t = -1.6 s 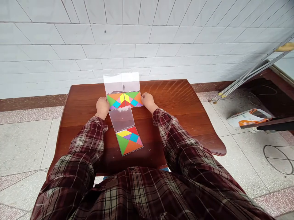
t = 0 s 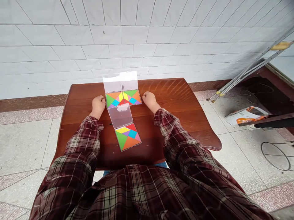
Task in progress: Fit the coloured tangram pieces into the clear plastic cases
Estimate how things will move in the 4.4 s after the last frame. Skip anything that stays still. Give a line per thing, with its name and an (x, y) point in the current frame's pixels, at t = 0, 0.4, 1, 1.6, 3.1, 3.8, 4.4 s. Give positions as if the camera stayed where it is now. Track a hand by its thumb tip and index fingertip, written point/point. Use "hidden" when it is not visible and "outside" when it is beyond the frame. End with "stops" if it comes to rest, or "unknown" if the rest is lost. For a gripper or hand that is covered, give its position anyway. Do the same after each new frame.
clear plastic case with white base: (125, 128) (125, 124) (135, 126) stops
blue square tangram piece: (132, 134) (132, 134) (132, 134) (144, 137) (161, 132) stops
small purple triangle piece: (126, 134) (126, 134) (126, 134) (126, 134) (126, 134) (126, 134) (138, 137)
right hand: (144, 97)/(142, 98) (148, 127)/(147, 128) (147, 138)/(144, 132) (144, 139)/(144, 133) (147, 131)/(144, 128) (139, 139)/(135, 131) (140, 137)/(137, 133)

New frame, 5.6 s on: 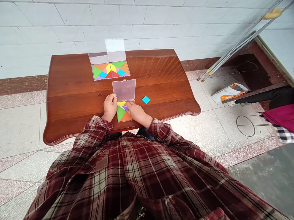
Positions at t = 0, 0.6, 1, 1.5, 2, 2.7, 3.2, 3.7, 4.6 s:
small purple triangle piece: (126, 108) (128, 106) (148, 101) stops
small pink triangle piece: (136, 114) (136, 114) (136, 114) (135, 114) (136, 113) (151, 97) stops
yellow parallelogram piece: (121, 104) (121, 104) (121, 104) (121, 104) (121, 104) (121, 104) (122, 104) (122, 101) (150, 94)
right hand: (128, 110)/(125, 106) (129, 107)/(128, 108) (146, 102)/(145, 97) (137, 118)/(130, 115) (137, 116)/(135, 116) (152, 95)/(151, 94) (124, 106)/(124, 103) (128, 100)/(127, 101) (137, 103)/(134, 103)

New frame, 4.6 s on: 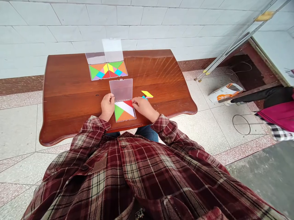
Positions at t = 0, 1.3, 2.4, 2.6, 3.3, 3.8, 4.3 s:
large orange triangle piece: (125, 117) (125, 115) (151, 103) stops
large green triangle piece: (118, 112) (118, 112) (118, 112) (118, 112) (147, 95) (158, 100) (158, 100)
right hand: (134, 103)/(132, 102) (126, 118)/(127, 112) (131, 108)/(129, 105) (120, 114)/(121, 107) (148, 96)/(149, 99) (158, 96)/(158, 95) (128, 103)/(130, 101)

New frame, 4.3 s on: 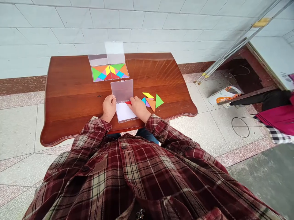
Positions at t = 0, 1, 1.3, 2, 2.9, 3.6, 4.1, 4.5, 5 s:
red triangle piece: (129, 103) (128, 103) (129, 101) (132, 99) (134, 108) (133, 110) (129, 112) (123, 111) (121, 109)
right hand: (129, 105)/(131, 102) (127, 103)/(130, 100) (129, 102)/(129, 101) (137, 99)/(134, 96) (136, 108)/(133, 104) (134, 110)/(133, 107) (130, 111)/(129, 107) (126, 108)/(127, 106) (126, 109)/(124, 104)

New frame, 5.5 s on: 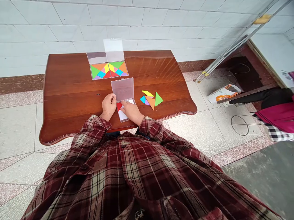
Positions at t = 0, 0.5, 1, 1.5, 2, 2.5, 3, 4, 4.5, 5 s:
large green triangle piece: (158, 100) (158, 100) (158, 100) (159, 98) (158, 100) (158, 101) (159, 100) (159, 99) (147, 99) (128, 115)
right hand: (121, 109)/(121, 104) (121, 108)/(119, 105) (151, 101)/(151, 98) (156, 101)/(160, 97) (155, 103)/(159, 98) (156, 99)/(160, 100) (161, 97)/(163, 99) (162, 95)/(163, 99) (149, 96)/(149, 97) (127, 109)/(126, 113)

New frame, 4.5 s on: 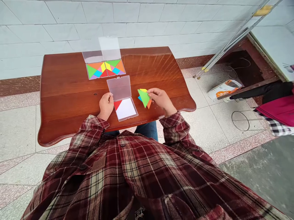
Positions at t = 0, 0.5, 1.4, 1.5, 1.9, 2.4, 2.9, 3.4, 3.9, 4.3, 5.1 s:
large orange triangle piece: (149, 103) (149, 103) (149, 103) (149, 103) (149, 103) (148, 99) (137, 102) (132, 104) (130, 108) stops
large green triangle piece: (144, 97) (126, 114) stops
right hand: (147, 94)/(147, 95) (125, 108)/(124, 112) (126, 109)/(123, 110) (126, 110)/(124, 111) (142, 98)/(140, 99) (145, 104)/(149, 98) (140, 102)/(138, 98) (134, 105)/(133, 101) (129, 108)/(128, 104) (130, 107)/(129, 106) (130, 107)/(127, 105)

